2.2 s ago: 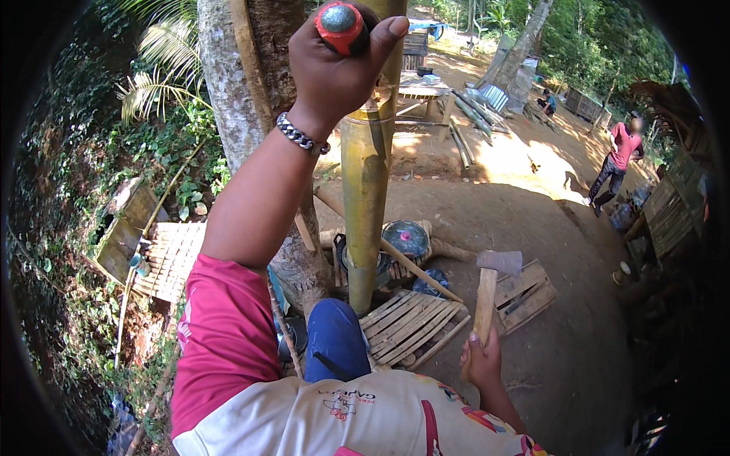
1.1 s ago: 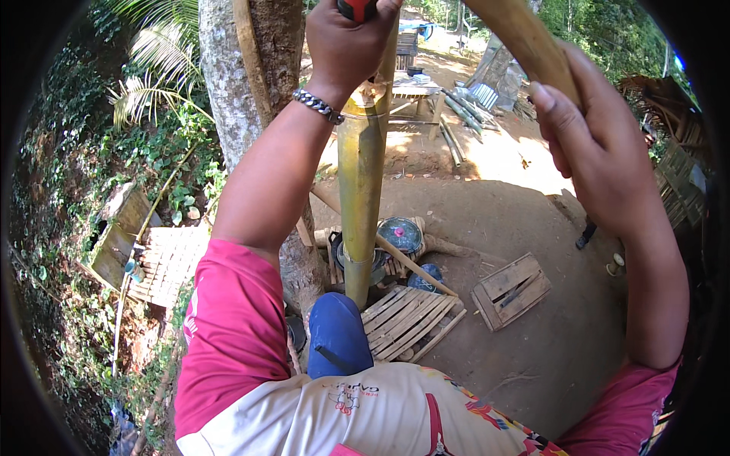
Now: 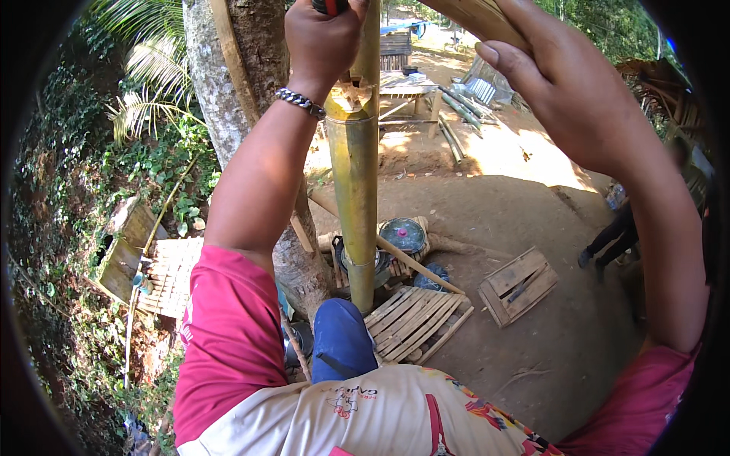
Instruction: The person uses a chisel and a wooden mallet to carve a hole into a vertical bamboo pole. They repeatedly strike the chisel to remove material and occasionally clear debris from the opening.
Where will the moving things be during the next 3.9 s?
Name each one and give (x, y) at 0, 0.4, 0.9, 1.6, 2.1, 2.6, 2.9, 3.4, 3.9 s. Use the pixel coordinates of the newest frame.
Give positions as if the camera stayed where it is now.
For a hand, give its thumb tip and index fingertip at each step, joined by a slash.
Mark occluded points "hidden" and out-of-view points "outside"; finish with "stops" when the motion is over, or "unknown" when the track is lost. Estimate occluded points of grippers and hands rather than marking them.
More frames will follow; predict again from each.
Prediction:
chisel with red and black handle: (331, 7) (324, 8) (288, 48) (353, 115) (349, 111) (506, 216) (524, 212) (502, 127) (498, 116)
hatchet with wooden handle: (479, 17) (526, 6) (552, 18) (476, 378) (473, 362) (460, 365) (472, 363) (466, 346) (466, 355)
left hand: outside/(345, 7) outside/(340, 3) outside (348, 128)/(344, 90) (349, 124)/(349, 94) (498, 218)/(516, 205) (510, 214)/(526, 198) (496, 130)/(487, 116) (492, 119)/(476, 107)
right hand: (495, 35)/(493, 2) outside (543, 54)/(540, 27) (469, 390)/(474, 387) (465, 378)/(469, 378) (456, 383)/(461, 381) (460, 376)/(465, 375) (461, 363)/(465, 363) (462, 369)/(466, 370)

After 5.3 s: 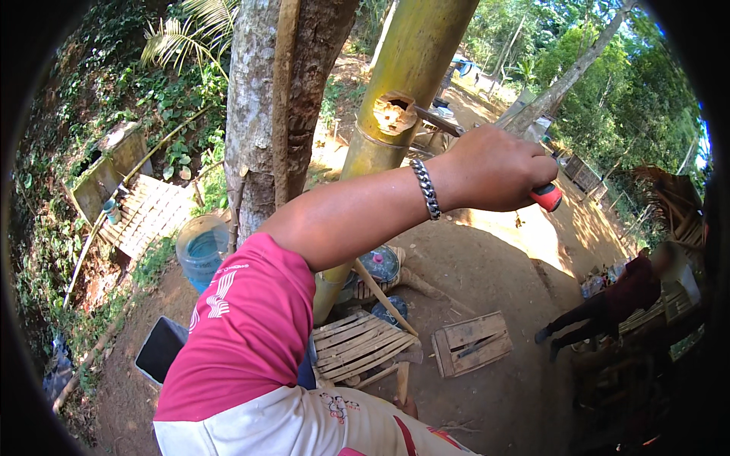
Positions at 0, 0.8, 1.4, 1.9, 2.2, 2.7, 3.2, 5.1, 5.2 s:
chisel with red and black handle: (543, 194) (540, 192) (543, 179) (544, 175) (548, 168) (550, 162) (544, 154) (532, 193) (532, 190)
hatchet with wooden handle: (404, 374) (534, 273) (565, 283) (561, 273) (580, 278) (591, 271) (587, 261) (544, 269) (537, 263)
left hand: (535, 192)/(529, 178) (529, 184)/(526, 173) (532, 178)/(529, 163) (532, 175)/(528, 159) (535, 170)/(532, 154) (538, 164)/(530, 151) (533, 157)/(525, 145) (523, 192)/(520, 174) (524, 191)/(520, 172)
right hand: (395, 398)/(397, 400) (502, 314)/(514, 291) (529, 301)/(538, 284) (532, 291)/(546, 266) (550, 286)/(557, 266) (547, 274)/(559, 254) (554, 266)/(558, 252) (510, 310)/(529, 286) (507, 307)/(526, 283)

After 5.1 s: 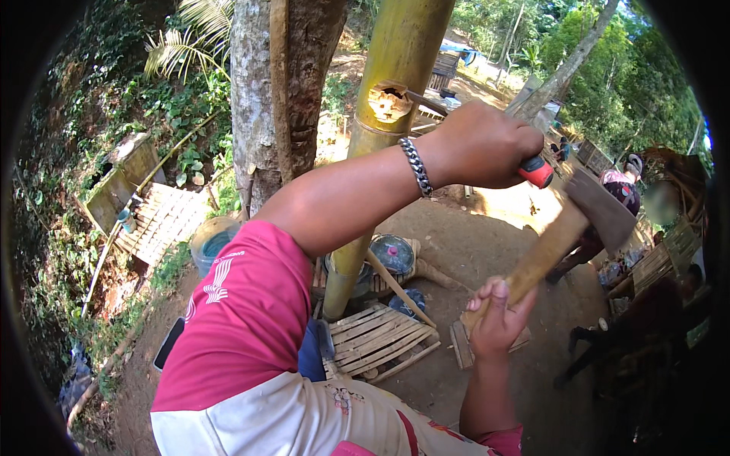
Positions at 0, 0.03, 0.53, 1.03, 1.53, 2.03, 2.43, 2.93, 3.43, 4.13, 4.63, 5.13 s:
chisel with red and black handle: (532, 170) (531, 166) (537, 150) (527, 137) (481, 308) (515, 210) (517, 203) (515, 207) (510, 205) (511, 201) (491, 288) (468, 254)
hatchet with wooden handle: (550, 247) (543, 241) (551, 235) (539, 237) (473, 343) (454, 333) (453, 334) (460, 331) (507, 277) (496, 269) (477, 319) (452, 330)
left hand: (522, 169)/(517, 151) (523, 168)/(517, 149) (526, 155)/(520, 137) (521, 147)/(512, 130) (478, 282)/(488, 272) (502, 210)/(507, 196) (506, 202)/(506, 187) (502, 205)/(503, 190) (496, 204)/(496, 186) (499, 202)/(497, 184) (492, 263)/(496, 254) (456, 245)/(470, 240)
right hand: (516, 291)/(537, 266) (514, 288)/(533, 263) (512, 271)/(528, 246) (506, 271)/(516, 254) (456, 352)/(460, 347) (430, 357)/(432, 354) (430, 358)/(432, 353) (436, 353)/(441, 345) (470, 312)/(490, 290) (465, 301)/(480, 281) (449, 330)/(462, 316) (424, 350)/(431, 340)

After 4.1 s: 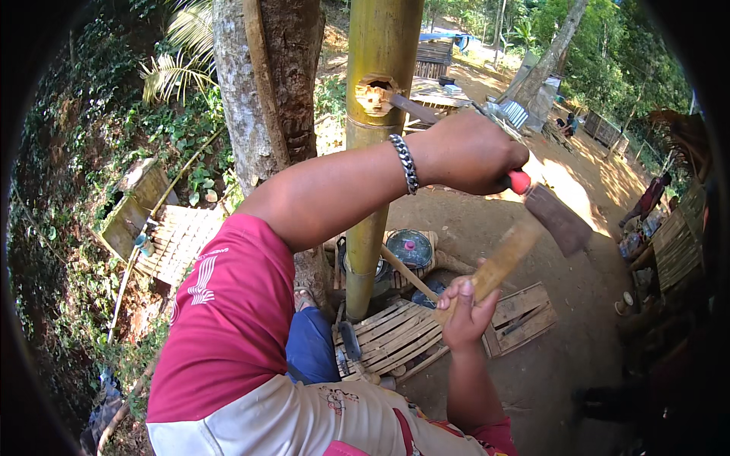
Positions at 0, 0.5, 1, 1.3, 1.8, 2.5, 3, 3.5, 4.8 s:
chisel with red and black handle: (516, 180) (505, 274) (477, 241) (470, 230) (461, 243) (459, 246) (461, 236) (471, 224) (457, 226)
hatchet with wooden handle: (509, 253) (496, 307) (473, 320) (463, 320) (466, 320) (459, 319) (463, 300) (461, 288) (466, 296)
left hand: (503, 182)/(499, 164) (503, 247)/(507, 238) (463, 232)/(478, 226) (459, 220)/(468, 215) (451, 229)/(459, 224) (451, 231)/(456, 223) (453, 222)/(453, 208) (463, 212)/(462, 199) (448, 209)/(450, 203)
right hand: (479, 290)/(494, 267) (468, 321)/(481, 305) (445, 343)/(452, 332) (434, 341)/(440, 331) (421, 330)/(436, 313) (413, 318)/(423, 304) (415, 301)/(430, 280) (424, 289)/(439, 277) (425, 286)/(437, 282)

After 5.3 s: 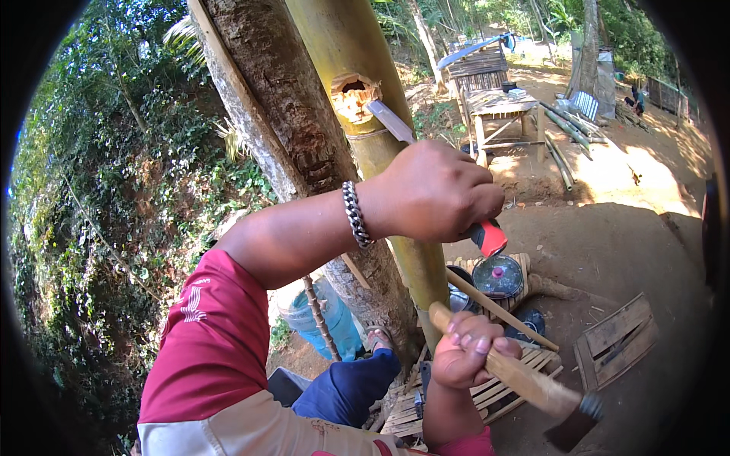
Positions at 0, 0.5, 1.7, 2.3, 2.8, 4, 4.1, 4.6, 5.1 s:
chisel with red and black handle: (487, 236) (483, 226) (461, 218) (454, 338) (384, 192) (387, 127) (394, 124) (413, 123) (425, 133)
hatchet with wooden handle: (525, 380) (499, 349) (456, 306) (498, 374) (502, 386) (503, 396) (502, 397) (500, 395) (497, 396)
left hand: (478, 216)/(473, 205) (472, 212)/(473, 202) (452, 206)/(453, 197) (467, 360)/(470, 333) (408, 192)/(391, 174) (397, 127)/(373, 97) (406, 130)/(370, 97) (433, 121)/(381, 101) (447, 135)/(392, 108)
right hand: (452, 320)/(469, 315) (443, 314)/(449, 313) (419, 312)/(424, 312) (449, 382)/(459, 373) (459, 406)/(474, 395) (467, 420)/(474, 414) stops

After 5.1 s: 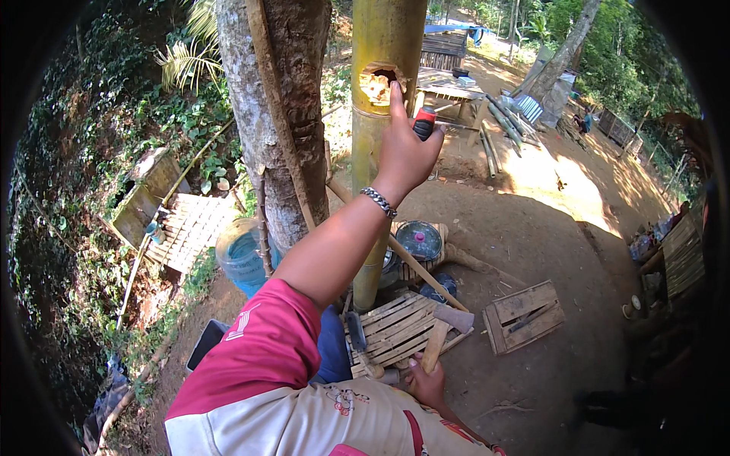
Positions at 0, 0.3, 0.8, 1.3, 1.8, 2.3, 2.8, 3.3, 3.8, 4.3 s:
chisel with red and black handle: (423, 124) (416, 140) (435, 178) (534, 241) (532, 214) (516, 207) (506, 210) (500, 212) (500, 201) (497, 209)
hatchet with wooden handle: (436, 341) (439, 342) (436, 338) (435, 340) (439, 344) (432, 344) (427, 344) (424, 345) (529, 329) (519, 323)
left hand: (443, 132)/(399, 93) (431, 146)/(397, 105) (447, 189)/(438, 177) (514, 236)/(537, 217) (521, 214)/(522, 192) (509, 207)/(508, 192) (498, 208)/(500, 193) (493, 210)/(493, 196) (492, 194)/(493, 181) (486, 197)/(491, 190)
right hand: (412, 362)/(415, 357) (414, 362)/(418, 358) (412, 360)/(416, 356) (413, 361)/(417, 356) (417, 365)/(421, 360) (409, 366)/(415, 362) (404, 366)/(409, 361) (403, 364)/(407, 359) (483, 308)/(494, 296) (462, 284)/(474, 275)

